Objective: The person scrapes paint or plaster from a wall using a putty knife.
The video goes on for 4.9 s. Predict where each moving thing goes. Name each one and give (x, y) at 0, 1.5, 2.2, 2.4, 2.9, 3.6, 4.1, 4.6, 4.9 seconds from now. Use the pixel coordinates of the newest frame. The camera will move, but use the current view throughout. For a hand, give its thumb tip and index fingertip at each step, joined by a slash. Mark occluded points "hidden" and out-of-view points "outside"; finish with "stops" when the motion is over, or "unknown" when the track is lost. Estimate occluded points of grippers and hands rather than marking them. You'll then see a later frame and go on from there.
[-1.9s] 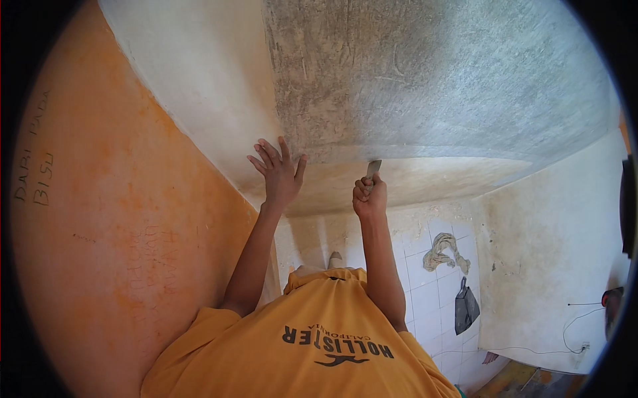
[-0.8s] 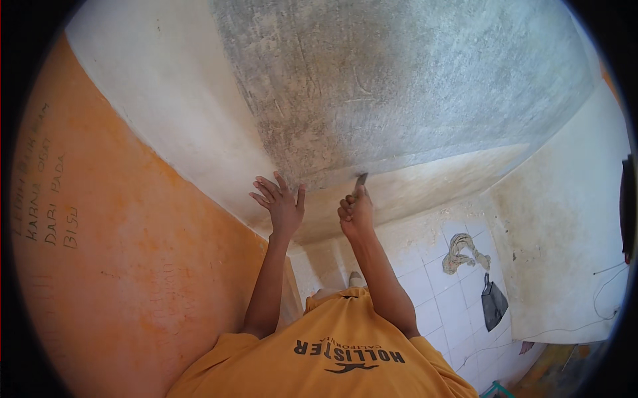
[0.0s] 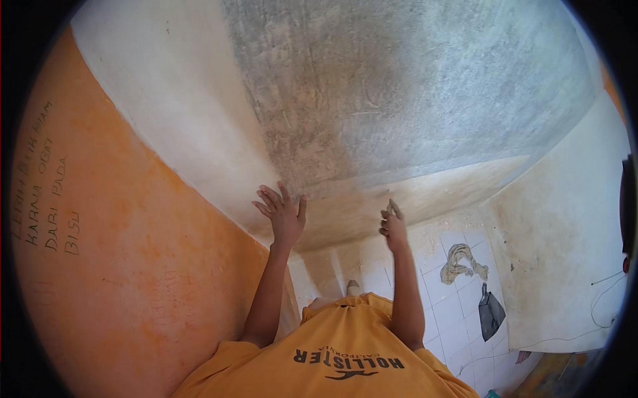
metal putty knife: (392, 209) (375, 197) (378, 191) (380, 182) (376, 186) (375, 194) (378, 190) (378, 184) (363, 192)
right hand: (389, 209)/(390, 200) (380, 202)/(377, 199) (386, 198)/(384, 196) (386, 192)/(384, 190) (385, 196)/(384, 195) (385, 199)/(382, 196) (383, 198)/(380, 194) (385, 195)/(382, 192) (373, 202)/(372, 199)

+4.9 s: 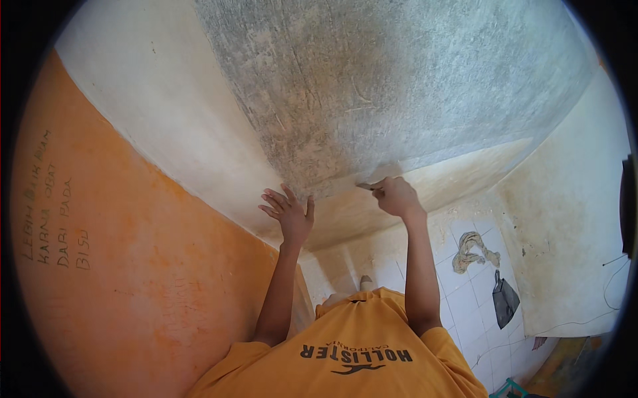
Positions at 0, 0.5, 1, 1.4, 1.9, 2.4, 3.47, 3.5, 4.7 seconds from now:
metal putty knife: (370, 187) (374, 191) (381, 208) (387, 259) (355, 242) (374, 200) (370, 186) (374, 184) (370, 189)
left hand: (313, 198)/(280, 184) (314, 200)/(281, 185) (352, 225)/(339, 209) (379, 254)/(386, 257) (359, 246)/(364, 245) (386, 202)/(366, 203) (382, 186)/(363, 188) (382, 188)/(362, 190) (384, 192)/(368, 191)
right hand: (381, 196)/(379, 193) (385, 196)/(383, 195) (386, 220)/(385, 197) (384, 260)/(394, 233) (409, 240)/(410, 219) (463, 180)/(457, 169) (441, 176)/(429, 169) (440, 176)/(428, 169) (436, 178)/(425, 173)

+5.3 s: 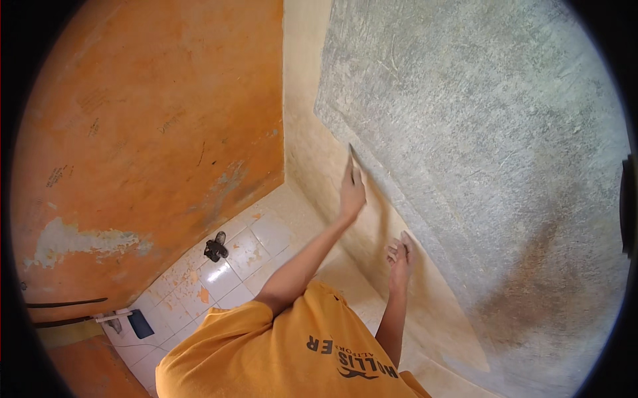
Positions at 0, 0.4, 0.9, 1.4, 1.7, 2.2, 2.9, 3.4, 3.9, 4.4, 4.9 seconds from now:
metal putty knife: (353, 160) (365, 175) (345, 160) (361, 179) (361, 179) (381, 198) (371, 192) (376, 194) (352, 170) (358, 171) (349, 159)
left hand: (359, 173)/(353, 161) (365, 178)/(356, 164) (355, 172)/(348, 161) (365, 194)/(360, 180) (367, 196)/(363, 185) (380, 211)/(377, 196) (373, 208)/(369, 191) (372, 200)/(369, 187) (358, 182)/(356, 173) (361, 182)/(356, 170) (350, 168)/(344, 158)
right hand: (401, 243)/(403, 234) (402, 239)/(403, 232) (404, 236)/(405, 231) (418, 241)/(405, 233) (422, 246)/(408, 239) (421, 261)/(414, 251) (416, 256)/(412, 248) (411, 259)/(408, 250) (412, 251)/(408, 243) (411, 252)/(406, 246) (408, 245)/(404, 241)

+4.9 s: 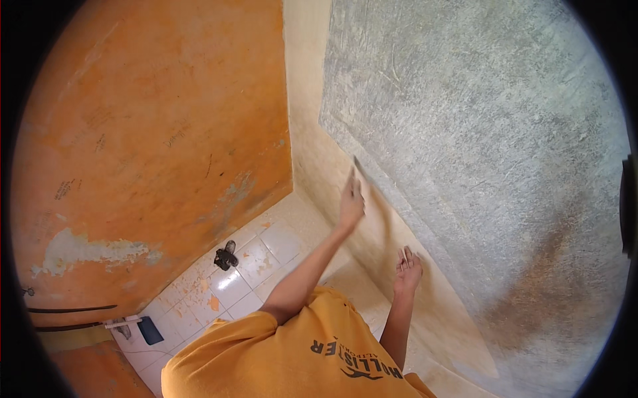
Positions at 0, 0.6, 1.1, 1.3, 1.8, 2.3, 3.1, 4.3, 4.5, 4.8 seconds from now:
metal putty knife: (355, 170) (359, 175) (359, 176) (347, 166) (355, 170) (371, 186) (338, 158) (397, 219) (372, 198) (372, 198)
left hand: (355, 180)/(350, 169) (360, 184)/(356, 175) (360, 183)/(357, 173) (353, 178)/(350, 169) (357, 179)/(351, 170) (374, 196)/(370, 184) (351, 172)/(347, 163) (394, 223)/(385, 210) (386, 212)/(376, 198) (385, 213)/(376, 200)
right hand: (415, 254)/(411, 250) (407, 247)/(402, 242) (423, 250)/(407, 242) (424, 251)/(406, 243) (423, 250)/(407, 242) (423, 253)/(409, 246) (422, 252)/(408, 245) (429, 277)/(421, 270) stops

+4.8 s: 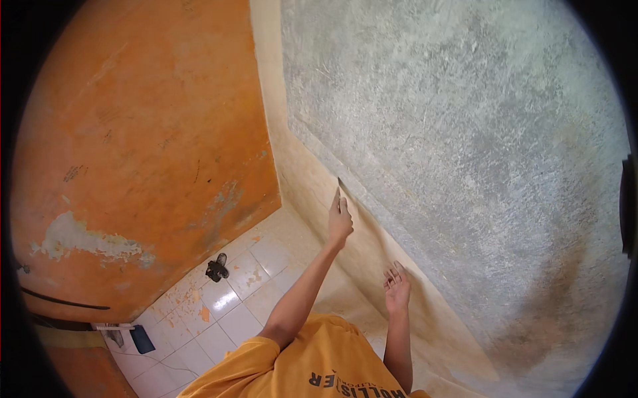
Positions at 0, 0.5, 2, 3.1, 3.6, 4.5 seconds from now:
metal putty knife: (339, 191) (360, 208) (342, 189) (351, 198) (333, 184) (349, 196)
left hand: (351, 204)/(345, 194) (358, 212)/(354, 201) (343, 200)/(340, 192) (349, 205)/(347, 195) (340, 193)/(339, 186) (346, 201)/(344, 195)
right hand: (402, 270)/(397, 264) (397, 272)/(392, 267) (385, 255)/(381, 249) (391, 263)/(386, 258) (390, 260)/(385, 254) (384, 264)/(378, 259)

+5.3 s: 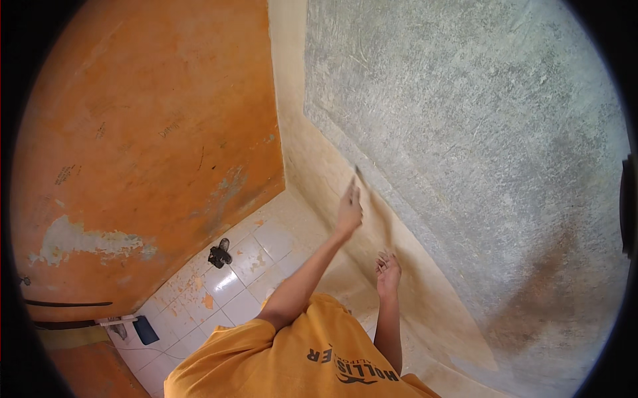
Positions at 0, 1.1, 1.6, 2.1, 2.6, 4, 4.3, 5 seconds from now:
metal putty knife: (355, 179) (375, 196) (358, 184) (360, 185) (369, 188) (352, 177) (349, 175) (357, 183)
left hand: (361, 191)/(360, 184) (374, 205)/(370, 193) (364, 197)/(360, 188) (366, 194)/(361, 184) (369, 196)/(363, 185) (358, 188)/(355, 182) (352, 184)/(351, 179) (363, 195)/(359, 187)
right hand: (392, 254)/(386, 248) (399, 260)/(393, 255) (401, 264)/(395, 260) (397, 252)/(390, 247) (403, 249)/(397, 245) (403, 245)/(398, 240) (402, 246)/(397, 241) (406, 253)/(402, 246)

